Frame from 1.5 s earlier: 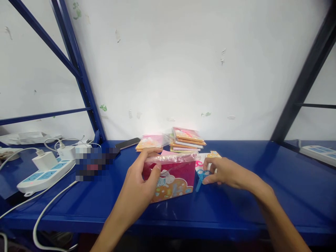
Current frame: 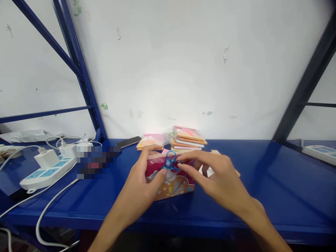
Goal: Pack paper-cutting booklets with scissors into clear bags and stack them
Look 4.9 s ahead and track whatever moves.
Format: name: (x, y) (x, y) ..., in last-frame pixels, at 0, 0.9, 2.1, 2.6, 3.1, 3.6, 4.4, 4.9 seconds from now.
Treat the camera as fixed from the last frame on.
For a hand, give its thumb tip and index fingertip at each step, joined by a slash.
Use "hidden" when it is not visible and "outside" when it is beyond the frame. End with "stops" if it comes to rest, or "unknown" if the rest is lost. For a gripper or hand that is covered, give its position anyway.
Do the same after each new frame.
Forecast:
blue scissors: (171, 167) (175, 182) (177, 183) (176, 182) (177, 180) stops
left hand: (166, 167)/(163, 149) (153, 155)/(161, 151) (163, 162)/(162, 153) (162, 158)/(161, 153) (159, 157)/(162, 153) (162, 164)/(161, 151) (156, 157)/(155, 153) (157, 161)/(153, 161)
right hand: (183, 166)/(178, 162) (189, 160)/(185, 147) (194, 147)/(189, 148) (196, 146)/(189, 149) (194, 156)/(194, 155) (194, 158)/(195, 159) (195, 157)/(190, 155) (194, 156)/(188, 154)

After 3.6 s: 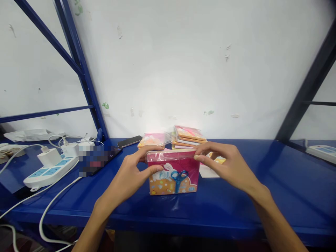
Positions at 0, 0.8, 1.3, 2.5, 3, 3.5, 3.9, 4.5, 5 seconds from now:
left hand: (162, 163)/(162, 150) (157, 156)/(156, 153) (157, 160)/(154, 160) (163, 160)/(151, 169) (160, 162)/(151, 172) (160, 162)/(150, 172) (160, 161)/(149, 172) (162, 164)/(163, 159) (159, 162)/(161, 157)
right hand: (195, 157)/(196, 158) (196, 156)/(191, 154) (195, 155)/(189, 154) (189, 159)/(188, 152) (184, 159)/(181, 147) (193, 160)/(185, 146) (198, 160)/(188, 146) (191, 160)/(184, 154) (192, 177)/(187, 172)

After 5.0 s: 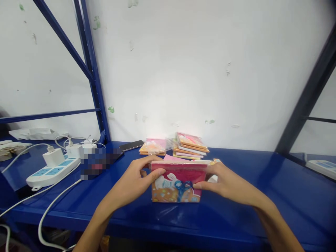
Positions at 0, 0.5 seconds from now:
magenta rabbit booklet in clear bag: (177, 182) (205, 124)
blue scissors: (182, 189) (208, 123)
left hand: (163, 168)/(164, 163) (147, 155)/(148, 160)
right hand: (194, 184)/(189, 180) (218, 123)/(213, 125)

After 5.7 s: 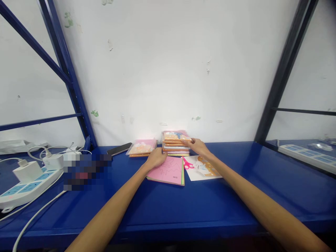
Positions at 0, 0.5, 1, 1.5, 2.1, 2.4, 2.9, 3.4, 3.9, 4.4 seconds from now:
stack of pink pattern sheets: (167, 170) (167, 170) (167, 170) (168, 171) (171, 170) (172, 169) (172, 169) (172, 168) (157, 163) (158, 168)
right hand: (182, 140)/(185, 144) (180, 140)/(182, 142) (196, 138)/(197, 145) (181, 181)/(196, 183) (180, 182)/(195, 183) (181, 183)/(194, 184) (180, 183)/(194, 184) (180, 183)/(193, 184) (174, 160)/(167, 147) (179, 146)/(166, 151)

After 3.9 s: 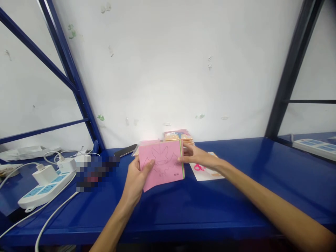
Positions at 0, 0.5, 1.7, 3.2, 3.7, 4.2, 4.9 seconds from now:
stack of pink pattern sheets: (162, 164) (163, 169) (163, 169) (169, 172) (163, 166) (167, 173) (162, 169)
orange and white rabbit booklet cover: (208, 169) (208, 169) (216, 173) (211, 172) (200, 166) (189, 171) (175, 167)
left hand: (158, 160)/(154, 152) (162, 168)/(156, 161) (165, 170)/(160, 164) (170, 171)/(165, 164) (167, 169)/(158, 159) (172, 169)/(161, 159) (168, 168)/(160, 160)
right hand: (178, 161)/(171, 147) (182, 146)/(170, 151) (216, 157)/(217, 159) (195, 138)/(193, 136) (190, 155)/(180, 147) (177, 173)/(173, 166) (185, 152)/(171, 159)

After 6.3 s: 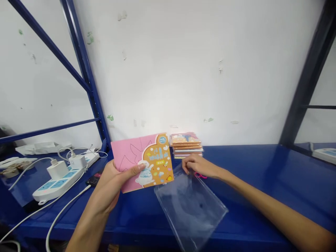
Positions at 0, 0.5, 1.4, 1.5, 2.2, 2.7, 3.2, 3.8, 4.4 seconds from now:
stack of pink pattern sheets: (142, 162) (156, 173) (150, 178) (150, 179) (153, 189) (153, 190) (158, 197) (156, 196) (153, 193)
orange and white rabbit booklet cover: (156, 162) (167, 176) (161, 183) (160, 184) (164, 196) (164, 197) (169, 206) (166, 205) (163, 201)
clear plastic bag: (190, 209) (195, 210) (204, 213) (204, 212) (202, 213) (203, 215) (209, 229) (206, 227) (202, 221)
left hand: (147, 164)/(143, 150) (160, 173)/(155, 164) (155, 180)/(151, 166) (155, 179)/(151, 166) (159, 178)/(153, 167) (158, 181)/(155, 172) (162, 185)/(160, 176) (161, 186)/(159, 177) (158, 182)/(155, 173)

